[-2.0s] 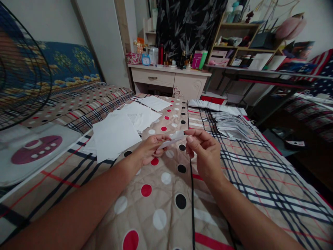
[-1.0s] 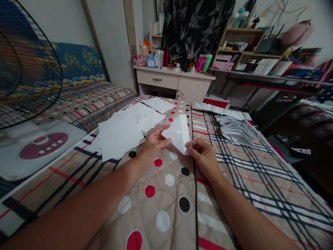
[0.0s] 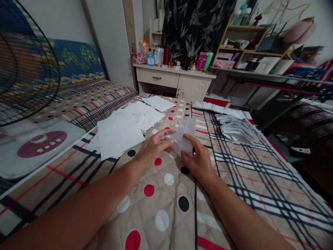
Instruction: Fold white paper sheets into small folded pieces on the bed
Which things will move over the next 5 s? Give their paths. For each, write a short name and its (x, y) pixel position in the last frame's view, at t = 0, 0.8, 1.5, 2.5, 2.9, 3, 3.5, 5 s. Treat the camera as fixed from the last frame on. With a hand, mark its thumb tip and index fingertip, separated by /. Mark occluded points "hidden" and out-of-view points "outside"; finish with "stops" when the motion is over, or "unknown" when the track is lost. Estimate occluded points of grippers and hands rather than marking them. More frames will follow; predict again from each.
partly folded white paper: (183, 137) (179, 144) (178, 145) (180, 140) (184, 138) (183, 140) (182, 143) (177, 143)
left hand: (177, 141)/(175, 132) (175, 141)/(169, 134) (172, 143)/(174, 129) (161, 136)/(174, 133) (174, 148)/(184, 149) (177, 151)/(184, 154) (175, 159)/(184, 162) (175, 144)/(175, 136)
right hand: (183, 152)/(181, 135) (185, 144)/(187, 134) (188, 144)/(188, 131) (194, 140)/(195, 131) (196, 140)/(197, 133) (194, 141)/(194, 135) (191, 148)/(191, 148) (177, 155)/(178, 147)

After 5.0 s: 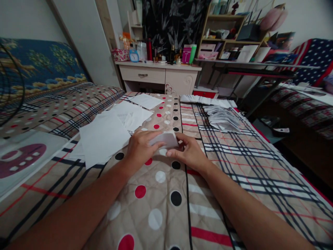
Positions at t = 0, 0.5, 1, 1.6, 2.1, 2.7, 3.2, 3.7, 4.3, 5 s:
partly folded white paper: (165, 140) (170, 140) (169, 132) (172, 141) (172, 139) stops
left hand: (163, 141)/(163, 133) (169, 145)/(167, 142) (173, 141)/(169, 149) (174, 150)/(166, 157) (166, 140)/(163, 155) (166, 139)/(164, 149) (167, 153)/(176, 153) (165, 157)/(173, 159) (161, 156)/(173, 158) (170, 154)/(177, 153)
right hand: (165, 151)/(167, 143) (179, 132)/(182, 144) (169, 139)/(171, 150) (201, 121)/(196, 134) (195, 123)/(186, 137) (179, 136)/(179, 136) (183, 134)/(185, 136) (179, 141)/(180, 140) (179, 148)/(180, 149) (179, 148)/(181, 149)

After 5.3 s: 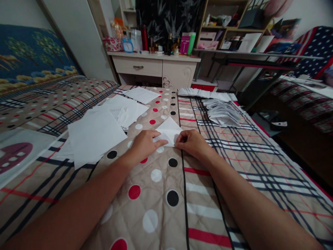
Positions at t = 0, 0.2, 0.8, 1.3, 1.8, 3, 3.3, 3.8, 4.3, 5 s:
left hand: (166, 141)/(162, 142) (161, 141)/(157, 144) (159, 141)/(155, 144) (161, 140)/(155, 142) (162, 141)/(155, 142) (161, 143)/(154, 141) (154, 144)/(153, 139) (160, 148)/(169, 144) (151, 144)/(161, 144) (153, 144)/(164, 143)
right hand: (177, 145)/(177, 145) (177, 145)/(177, 145) (177, 145)/(178, 145) (178, 145)/(178, 145) (177, 145)/(177, 145) (173, 146)/(176, 146) (173, 146)/(176, 146) (181, 132)/(183, 135) (194, 135)/(178, 122) (169, 152)/(167, 153)

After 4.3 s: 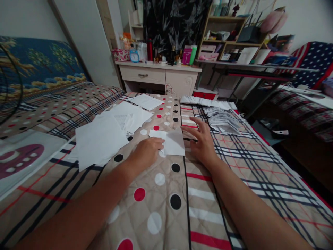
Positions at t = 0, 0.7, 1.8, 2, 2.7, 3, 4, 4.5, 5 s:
partly folded white paper: (170, 142) (174, 141) (175, 144) (175, 145) (176, 146) stops
left hand: (155, 149)/(164, 149) (156, 149)/(167, 148) (167, 153)/(168, 150) (166, 151)/(169, 146) (168, 151)/(170, 153) (165, 153)/(175, 153) (160, 154)/(176, 153) (160, 154)/(177, 152) (162, 154)/(177, 149)
right hand: (195, 141)/(181, 129) (171, 157)/(170, 158) (177, 149)/(178, 157) (179, 151)/(181, 158) (182, 153)/(182, 159) (181, 154)/(182, 159) (183, 158)/(186, 165) (184, 154)/(186, 161) (184, 156)/(184, 160)

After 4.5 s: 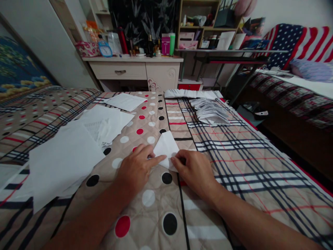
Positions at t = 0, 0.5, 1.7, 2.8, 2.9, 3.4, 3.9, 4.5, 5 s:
left hand: (147, 162)/(167, 156) (149, 161)/(166, 153) (148, 163)/(165, 154) (148, 162)/(165, 154) (149, 161)/(165, 153) (148, 161)/(166, 153) (149, 161)/(167, 153) (151, 159)/(166, 155) (160, 158)/(158, 153)
right hand: (174, 157)/(178, 165) (175, 160)/(175, 164) (171, 160)/(173, 163) (171, 162)/(176, 163) (171, 162)/(176, 163) (172, 162)/(174, 155) (171, 162)/(173, 156) (173, 164)/(172, 170) (172, 163)/(165, 158)

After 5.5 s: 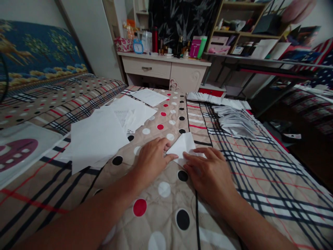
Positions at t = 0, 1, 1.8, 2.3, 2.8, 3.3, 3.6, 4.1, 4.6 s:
partly folded white paper: (182, 147) (186, 149) (193, 154) (191, 156) (190, 157) (187, 157) (175, 136) (182, 143) (182, 148)
left hand: (175, 156)/(170, 148) (173, 152)/(168, 155) (169, 144)/(168, 149) (186, 177)/(192, 172) (196, 194)/(189, 194) (188, 168)/(183, 165) (181, 145)/(174, 141) (190, 153)/(183, 148) (174, 142)/(171, 149)
right hand: (188, 164)/(183, 158) (188, 158)/(197, 145) (192, 153)/(191, 152) (190, 155)/(191, 154) (190, 155)/(191, 152) (190, 153)/(193, 153) (196, 147)/(194, 141) (189, 149)/(187, 151) (189, 148)/(197, 161)

